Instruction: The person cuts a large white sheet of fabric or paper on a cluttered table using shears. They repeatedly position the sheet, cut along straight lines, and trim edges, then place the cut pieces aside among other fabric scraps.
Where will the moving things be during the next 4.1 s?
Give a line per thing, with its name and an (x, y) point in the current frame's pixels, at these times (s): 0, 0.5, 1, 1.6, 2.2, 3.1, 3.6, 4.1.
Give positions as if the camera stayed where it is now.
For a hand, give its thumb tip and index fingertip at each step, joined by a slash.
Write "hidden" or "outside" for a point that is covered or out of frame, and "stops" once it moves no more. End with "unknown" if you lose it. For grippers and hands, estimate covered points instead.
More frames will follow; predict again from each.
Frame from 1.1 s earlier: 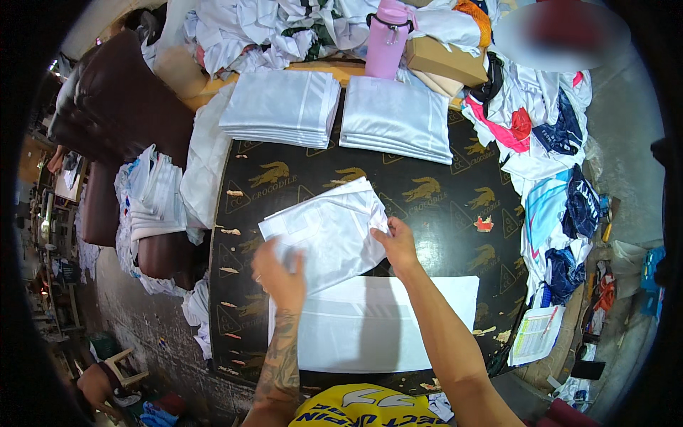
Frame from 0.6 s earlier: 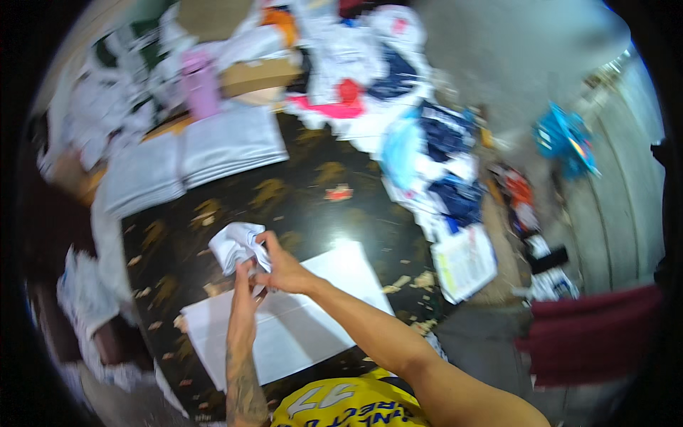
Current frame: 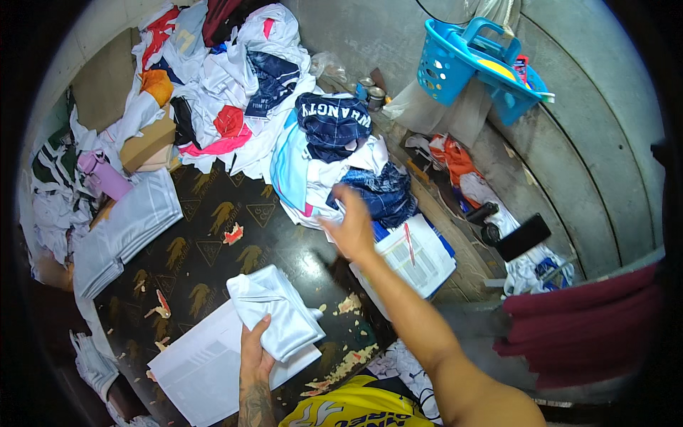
folded white fabric bundle: (275, 310) (241, 263) (341, 132) hidden hidden hidden hidden hidden
navy fabric with white lettering: (333, 124) (235, 172) (245, 208) (245, 208) (291, 254) hidden hidden hidden
navy patterned fabric with white stripes: (382, 194) (382, 194) (364, 194) (338, 139) stops
left hand: (270, 317)/(262, 300) (230, 272)/(225, 260) (340, 131)/(316, 127) (246, 224)/(218, 206) (291, 263)/(276, 246) (207, 416)/(196, 417) (208, 357)/(197, 348) (125, 300)/(115, 295)
right hand: (315, 218)/(336, 187) (249, 184)/(250, 169) (371, 211)/(376, 184) (320, 139)/(324, 109) (309, 279)/(303, 226) (324, 329)/(331, 318) (321, 344)/(334, 341) (299, 330)/(307, 331)

